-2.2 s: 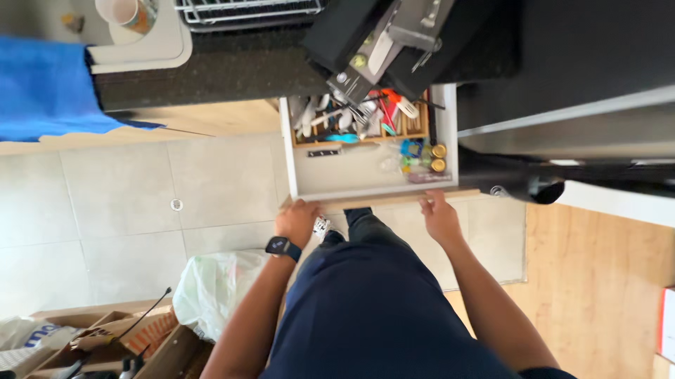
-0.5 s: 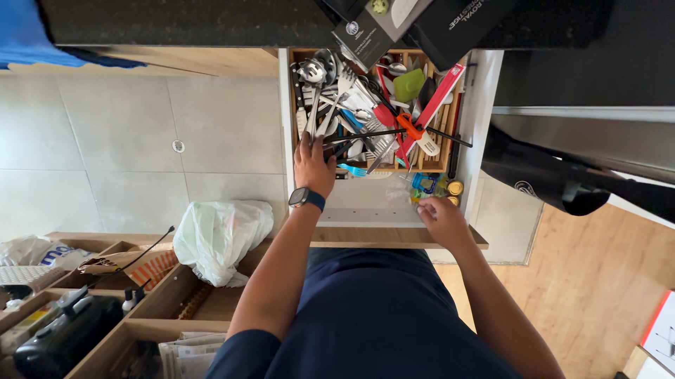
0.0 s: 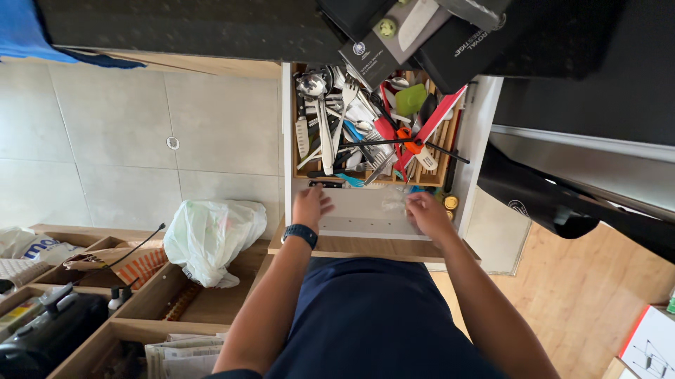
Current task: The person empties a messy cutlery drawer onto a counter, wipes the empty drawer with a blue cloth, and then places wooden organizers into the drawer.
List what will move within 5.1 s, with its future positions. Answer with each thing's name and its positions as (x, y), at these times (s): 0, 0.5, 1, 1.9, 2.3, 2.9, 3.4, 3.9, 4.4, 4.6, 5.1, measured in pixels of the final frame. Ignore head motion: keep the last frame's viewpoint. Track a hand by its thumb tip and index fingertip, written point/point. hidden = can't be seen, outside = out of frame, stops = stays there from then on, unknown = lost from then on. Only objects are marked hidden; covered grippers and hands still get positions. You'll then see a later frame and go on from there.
wooden three-slot organizer: (333, 124) (332, 122) (334, 119) (335, 130) (335, 141) (336, 144) (331, 152) (331, 164) (342, 173) (343, 173) (244, 181)
teal plastic fork: (350, 180) (350, 180) (350, 180) (356, 194) (354, 204) (354, 206) (349, 222) (346, 242) (368, 251) (376, 250) (293, 263)
bunch of steel serving utensils: (321, 114) (322, 111) (323, 109) (326, 127) (326, 139) (323, 138) (314, 150) (306, 176) (307, 189) (306, 183) (139, 214)
left hand: (321, 182)/(310, 185) (313, 166)/(317, 171) (310, 161)/(317, 166) (313, 184)/(313, 188) (314, 194)/(313, 197) (315, 197)/(316, 199) (312, 208)/(313, 210) (303, 226)/(307, 226) (307, 255)/(300, 238) (271, 261)/(254, 227) (161, 246)/(144, 209)
right hand: (407, 203)/(408, 197) (393, 201)/(393, 198) (398, 210)/(398, 206) (403, 195)/(401, 194) (400, 205)/(397, 204) (354, 196)/(359, 191) (357, 211)/(359, 202) (351, 228)/(359, 205) (379, 236)/(383, 220) (378, 239)/(383, 230) (321, 227)/(320, 222)

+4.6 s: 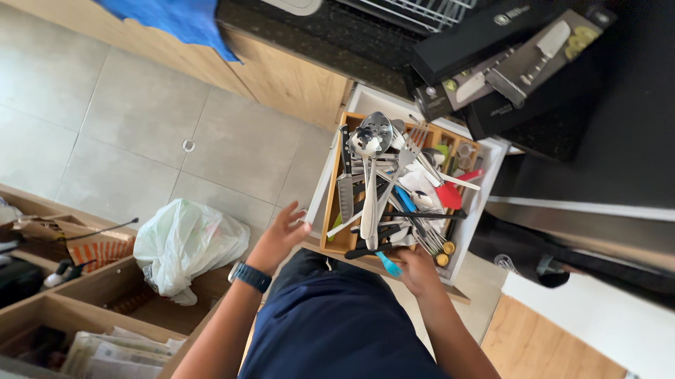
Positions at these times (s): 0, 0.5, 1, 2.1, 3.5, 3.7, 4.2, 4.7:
wooden three-slot organizer: (377, 189) (303, 161) (149, 93) outside outside outside outside outside
teal plastic fork: (388, 264) (335, 241) (201, 171) outside outside outside outside outside
bunch of steel serving utensils: (371, 168) (276, 139) (91, 60) outside outside outside outside outside
left hand: (315, 230)/(298, 205) (245, 177)/(234, 148) (51, 98)/(43, 81) outside outside outside outside outside
right hand: (395, 252)/(400, 245) (351, 225)/(351, 221) (232, 171)/(227, 167) outside outside outside outside outside

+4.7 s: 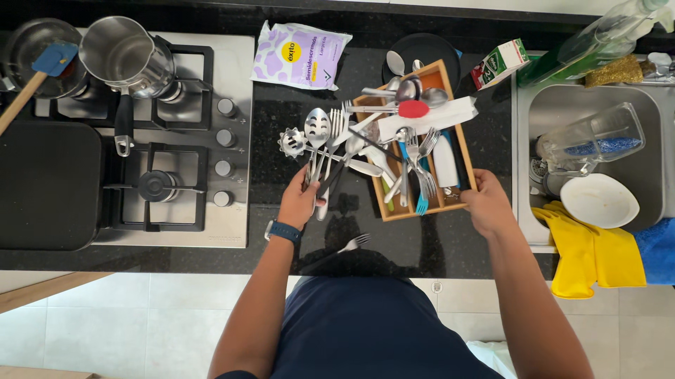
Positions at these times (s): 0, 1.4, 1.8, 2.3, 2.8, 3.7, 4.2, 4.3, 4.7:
wooden three-slot organizer: (415, 142) (416, 148) (419, 149) (414, 148) (403, 145) (391, 140) (390, 138) stops
teal plastic fork: (421, 195) (415, 202) (415, 207) (400, 208) (333, 255) (333, 255) (333, 255) (333, 255) (343, 260)
bunch of steel serving utensils: (313, 153) (281, 156) stops
black-handled steel fork: (337, 252) (323, 200) (335, 175) (332, 184) (332, 184) hidden hidden hidden hidden
left hand: (317, 182)/(309, 165) (335, 209)/(334, 205) (335, 173)/(335, 166) (401, 199)/(383, 162) (384, 181)/(355, 147) (350, 171)/(329, 151) (337, 175)/(327, 148) (339, 179)/(332, 153) (345, 267)/(344, 253)
right hand: (464, 199)/(465, 174) (460, 210)/(466, 184) (460, 211)/(473, 186) (443, 211)/(464, 186) (411, 207)/(445, 178) (401, 208)/(428, 174) (402, 205)/(425, 171) (402, 206)/(423, 171) (412, 203)/(424, 167)

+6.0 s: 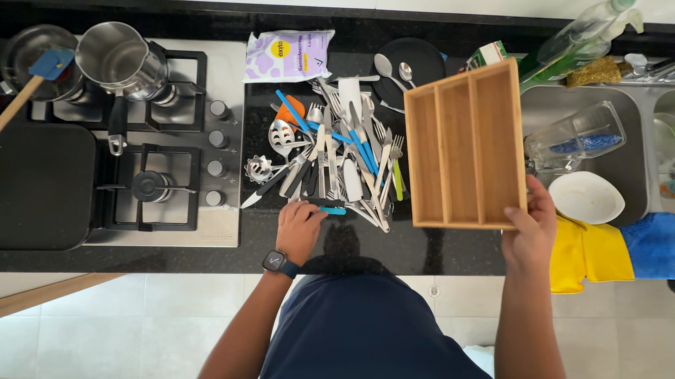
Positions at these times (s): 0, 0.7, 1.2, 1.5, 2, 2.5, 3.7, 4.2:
wooden three-slot organizer: (465, 147) (490, 205) (564, 286) outside outside outside outside outside
left hand: (319, 218)/(326, 214) (392, 254)/(392, 242) (467, 296)/(467, 250) (556, 336)/(567, 294) outside outside outside outside
right hand: (508, 209)/(529, 179) (519, 265)/(522, 236) (518, 338)/(527, 312) outside/(618, 375) outside outside outside outside

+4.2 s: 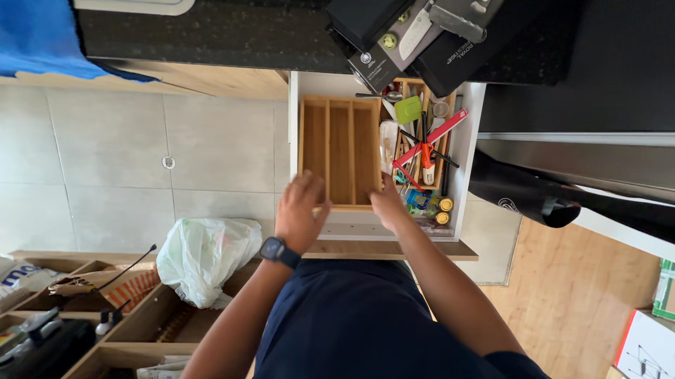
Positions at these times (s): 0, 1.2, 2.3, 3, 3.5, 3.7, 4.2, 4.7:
wooden three-slot organizer: (340, 153) (348, 131) (338, 120) (338, 120) (338, 120) (338, 120) (338, 120) hidden
wooden multi-compartment organizer: (415, 135) (412, 136) (410, 137) (418, 166) (338, 191) (277, 187) (61, 112) outside
black-handled santoku knife: (343, 194) (343, 194) (358, 210) (331, 245) (177, 281) (78, 323) outside outside
long red straw: (407, 177) (399, 178) (412, 176) (423, 209) (353, 238) (297, 238) (96, 167) outside
left hand: (326, 206)/(317, 177) (365, 186)/(363, 186) (330, 211)/(332, 210) (308, 252)/(312, 242) (214, 285)/(208, 273) (145, 316)/(143, 304) outside outside
right hand: (368, 190)/(378, 173) (434, 180)/(439, 169) (433, 174)/(436, 162) (441, 219)/(440, 187) (373, 245)/(372, 214) (315, 234)/(311, 214) (94, 152)/(87, 127) outside

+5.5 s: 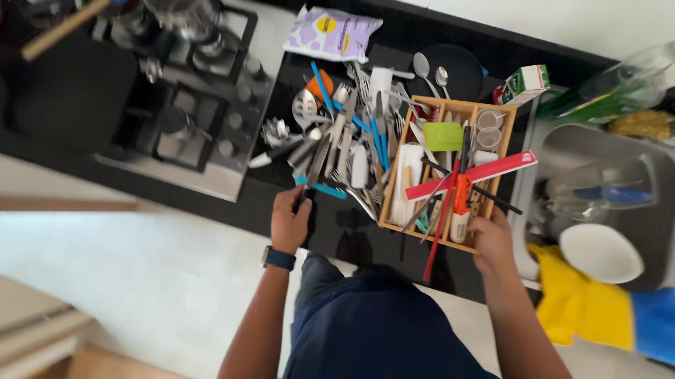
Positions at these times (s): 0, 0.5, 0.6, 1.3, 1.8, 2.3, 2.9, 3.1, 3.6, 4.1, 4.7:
wooden multi-compartment organizer: (448, 174) (435, 169) (432, 168) (441, 152) (447, 155) (450, 146) (437, 113) (431, 101) (418, 90) (388, 82) (402, 92)
black-handled santoku knife: (312, 174) (288, 127) (299, 107) stops
long red straw: (441, 223) (405, 224) (398, 226) (388, 277) hidden hidden hidden hidden hidden hidden hidden
left hand: (307, 202)/(301, 186) (287, 147)/(285, 127) (291, 145)/(291, 124) (373, 253)/(368, 246) (362, 259)/(361, 258) (359, 201)/(360, 199) (407, 142)/(393, 122) (404, 129)/(393, 117) (375, 114)/(363, 109) (381, 112)/(354, 96) (372, 119)/(356, 92)
right hand: (470, 228)/(475, 205) (437, 227)/(452, 210) (436, 227)/(451, 210) (451, 207)/(464, 193) (459, 211)/(471, 195) (464, 207)/(478, 185) (439, 158)/(472, 151) (420, 150)/(457, 138) (397, 143)/(436, 135) (366, 143)/(406, 126) (365, 156)/(407, 128)

